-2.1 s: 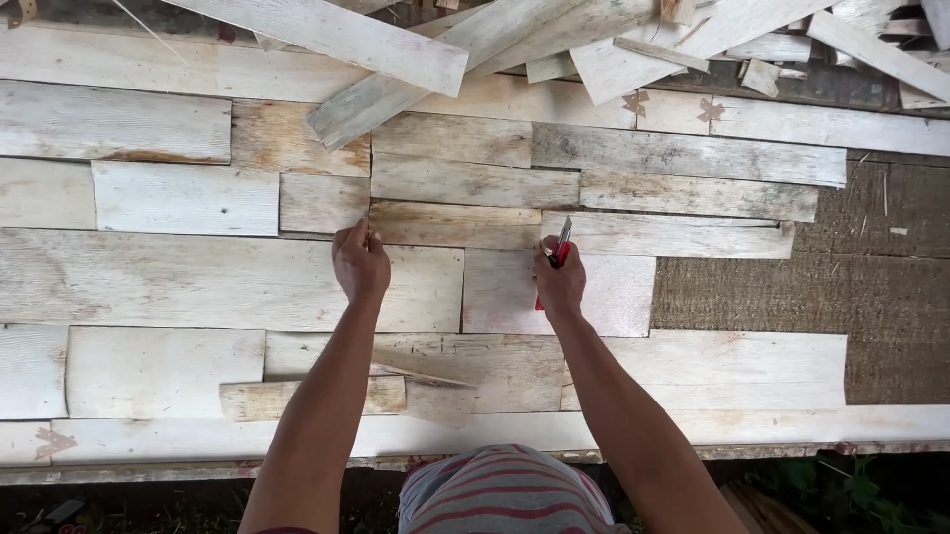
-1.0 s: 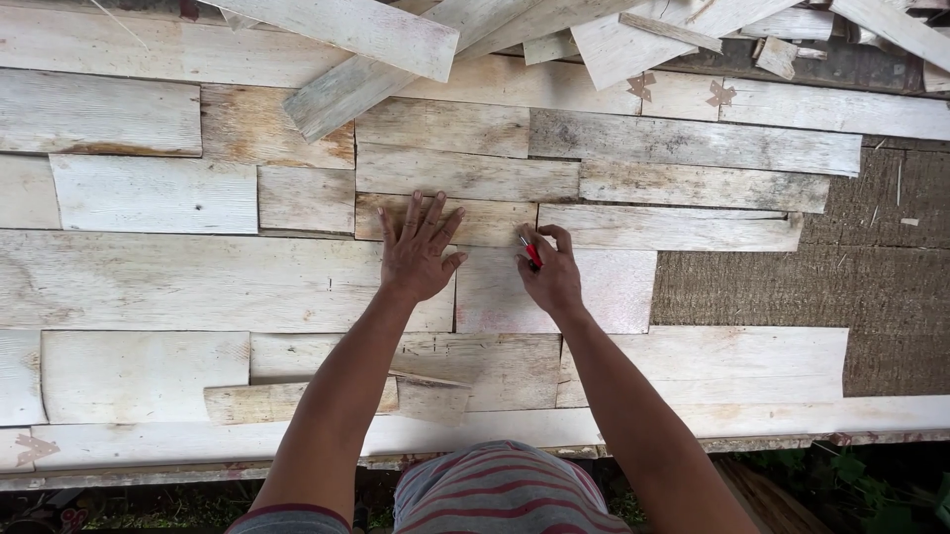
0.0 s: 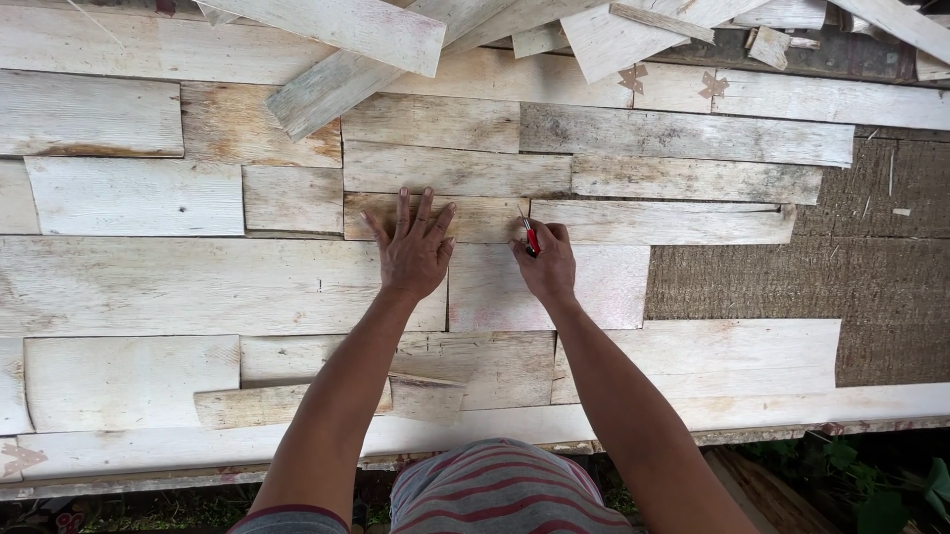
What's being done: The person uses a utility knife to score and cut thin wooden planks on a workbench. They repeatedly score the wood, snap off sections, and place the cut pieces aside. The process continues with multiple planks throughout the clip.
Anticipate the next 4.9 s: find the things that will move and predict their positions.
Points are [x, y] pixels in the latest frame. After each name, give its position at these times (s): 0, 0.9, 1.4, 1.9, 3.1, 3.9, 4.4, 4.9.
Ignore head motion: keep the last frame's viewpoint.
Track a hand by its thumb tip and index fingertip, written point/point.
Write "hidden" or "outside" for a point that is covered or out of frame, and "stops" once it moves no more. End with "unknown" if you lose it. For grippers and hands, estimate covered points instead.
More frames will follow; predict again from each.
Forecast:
red utility knife: [531, 239] [500, 190] [495, 185] [498, 188] [517, 231] [492, 324] [459, 388] [407, 338]
left hand: [452, 239]/[454, 206] [457, 229]/[454, 208] [456, 230]/[467, 192] [460, 231]/[468, 193] [435, 232]/[434, 191] [346, 337]/[333, 305] [367, 446]/[349, 414] [294, 364]/[291, 340]
right hand: [515, 246]/[523, 223] [495, 196]/[501, 142] [485, 190]/[495, 142] [486, 196]/[498, 145] [499, 237]/[511, 188] [474, 334]/[485, 289] [453, 398]/[455, 375] [394, 347]/[404, 326]

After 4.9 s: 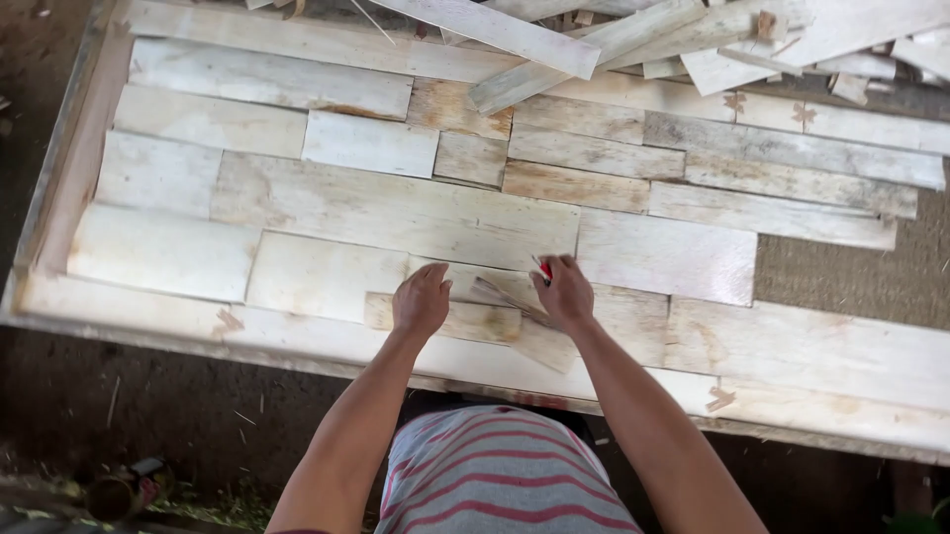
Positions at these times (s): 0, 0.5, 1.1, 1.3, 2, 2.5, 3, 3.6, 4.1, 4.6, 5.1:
red utility knife: [545, 270] [470, 190] [463, 190] [463, 184] [483, 111] outside [458, 162] [444, 165] [443, 165] [474, 156] [500, 167]
thin wood sliver: [465, 182] [455, 182] [451, 187] [453, 189] [470, 120] outside stops
left hand: [448, 281]/[445, 266] [432, 213]/[437, 178] [432, 220]/[436, 187] [432, 221]/[437, 188] [429, 147]/[430, 116] [453, 82]/[455, 49] [417, 146]/[413, 119] [413, 148]/[406, 120] [412, 148]/[405, 121] [415, 152]/[407, 123] [443, 164]/[438, 123]
right hand: [534, 274]/[542, 262] [463, 192]/[470, 177] [461, 190]/[461, 185] [462, 190]/[466, 183] [469, 123]/[472, 125] outside [440, 158]/[443, 158] [427, 162]/[431, 165] [425, 162]/[430, 164] [459, 158]/[462, 155] [489, 166]/[497, 147]

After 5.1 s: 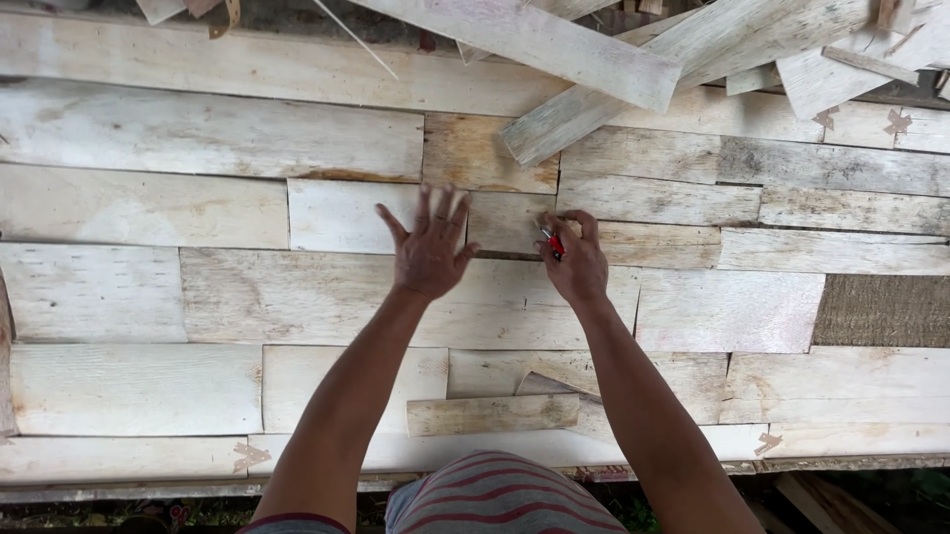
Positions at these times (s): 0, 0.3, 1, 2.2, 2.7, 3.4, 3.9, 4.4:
red utility knife: [554, 245] [553, 242] [555, 242] [554, 236] [608, 237] [882, 162] [889, 115] [809, 239]
narrow pale wood strip: [870, 65] [870, 65] [870, 65] [870, 65] [870, 65] [870, 65] [862, 67] [762, 207]
left hand: [480, 242]/[470, 193] [493, 250]/[487, 201] [491, 248]/[486, 201] [490, 249]/[490, 199] [487, 246]/[486, 194] [733, 221]/[743, 185] [783, 213]/[789, 185] [716, 230]/[688, 212]
right hand: [539, 244]/[547, 216] [537, 242]/[545, 214] [534, 254]/[546, 212] [536, 257]/[549, 217] [578, 250]/[591, 211] [892, 131]/[893, 134] [898, 78]/[899, 83] [803, 216]/[807, 217]

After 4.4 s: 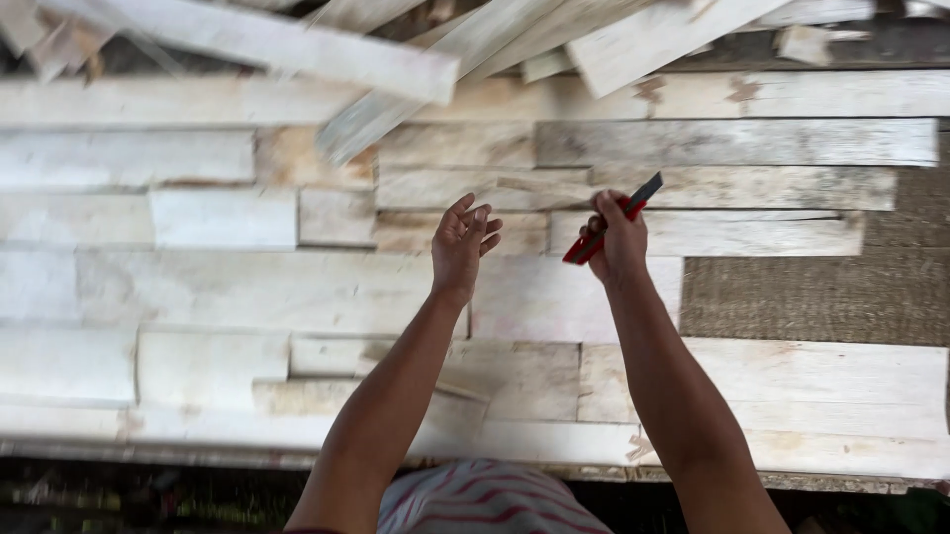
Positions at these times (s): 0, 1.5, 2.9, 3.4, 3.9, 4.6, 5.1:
red utility knife: [612, 220] [396, 265] [374, 285] [374, 285] [368, 289] [361, 308] [369, 317]
narrow pale wood strip: [546, 188] [332, 252] [359, 254] [361, 254] [363, 254] [354, 253] [351, 266]
left hand: [480, 211]/[471, 198] [327, 276]/[320, 253] [366, 295]/[361, 253] unknown
right hand: [599, 196]/[608, 197] [373, 257]/[382, 255] [366, 272]/[378, 284] [362, 271]/[378, 283] [356, 276]/[370, 287] [351, 295]/[363, 305] [359, 303]/[367, 308]

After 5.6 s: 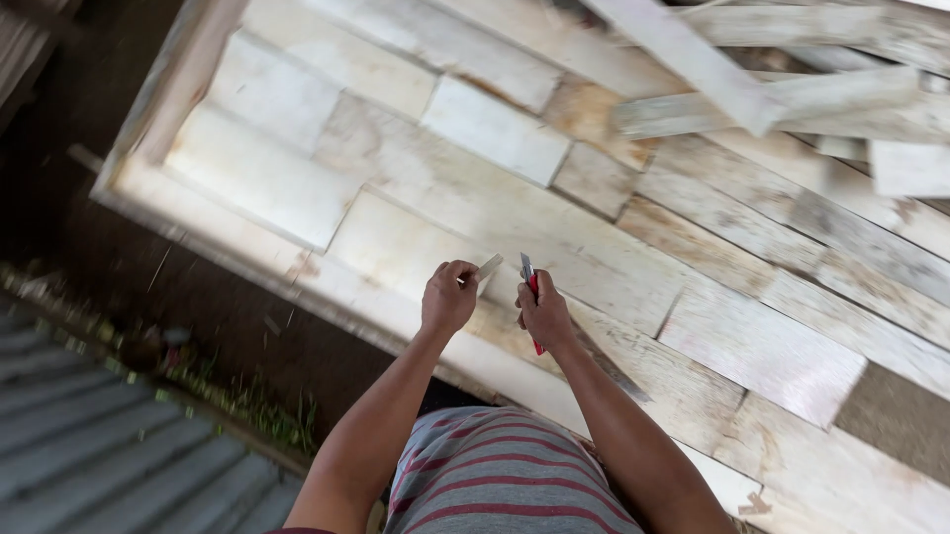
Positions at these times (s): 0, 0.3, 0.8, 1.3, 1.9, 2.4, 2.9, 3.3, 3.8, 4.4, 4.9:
red utility knife: [531, 294] [464, 336] [452, 372] [447, 370] stops
narrow pale wood strip: [482, 271] [413, 338] [429, 366] stops
left hand: [473, 279]/[474, 274] [409, 349]/[410, 342] [428, 369]/[429, 367] stops
right hand: [523, 287]/[523, 283] [457, 345]/[465, 341] [456, 378]/[464, 374] [454, 375]/[462, 368] [454, 373]/[460, 365] [454, 373]/[460, 364] [453, 374]/[456, 364] [456, 374]/[455, 366] [463, 381]/[465, 372] [453, 374]/[459, 366] [455, 374]/[457, 366]

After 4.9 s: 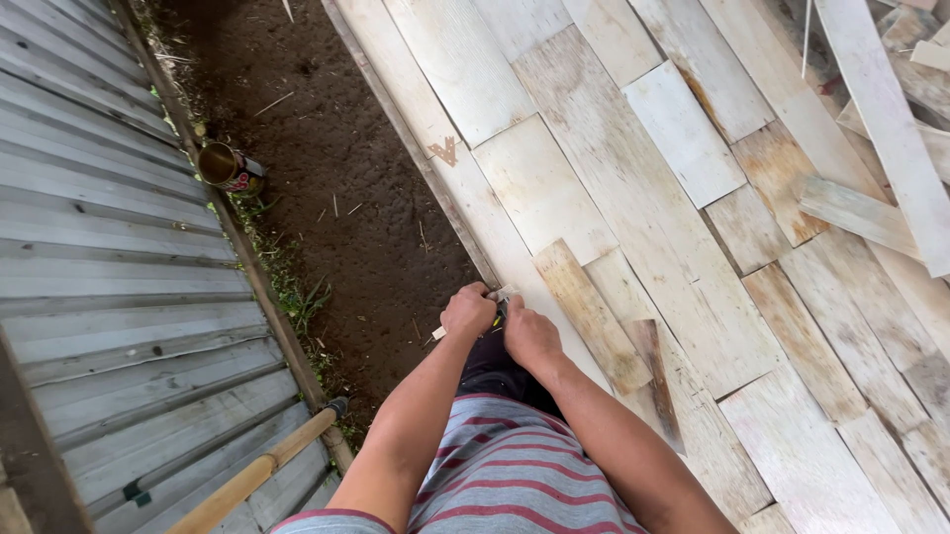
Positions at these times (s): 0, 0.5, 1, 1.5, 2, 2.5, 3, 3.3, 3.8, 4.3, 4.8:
red utility knife: [503, 307] [508, 310] [503, 310] [504, 308] [501, 309] [502, 309] [502, 308] [505, 309] [506, 311] [542, 332] [562, 321]
narrow pale wood strip: [490, 298] [494, 297] [490, 299] [492, 298] [490, 299] [492, 299] [491, 298] [490, 298] [488, 299] [491, 296] [528, 290]
left hand: [495, 296]/[493, 297] [495, 294]/[494, 298] [496, 297]/[493, 302] [498, 296]/[493, 301] [497, 297]/[494, 301] [497, 294]/[493, 302] [494, 295]/[493, 299] [492, 296]/[492, 297] [493, 294]/[492, 298] [494, 291]/[495, 294] [544, 292]/[541, 295]
right hand: [513, 318]/[516, 314] [519, 327]/[523, 322] [512, 320]/[518, 316] [511, 317]/[517, 313] [511, 318]/[516, 312] [512, 318]/[516, 312] [515, 322]/[516, 313] [512, 329]/[520, 313] [512, 329]/[520, 323] [516, 315]/[535, 329] [556, 289]/[558, 291]

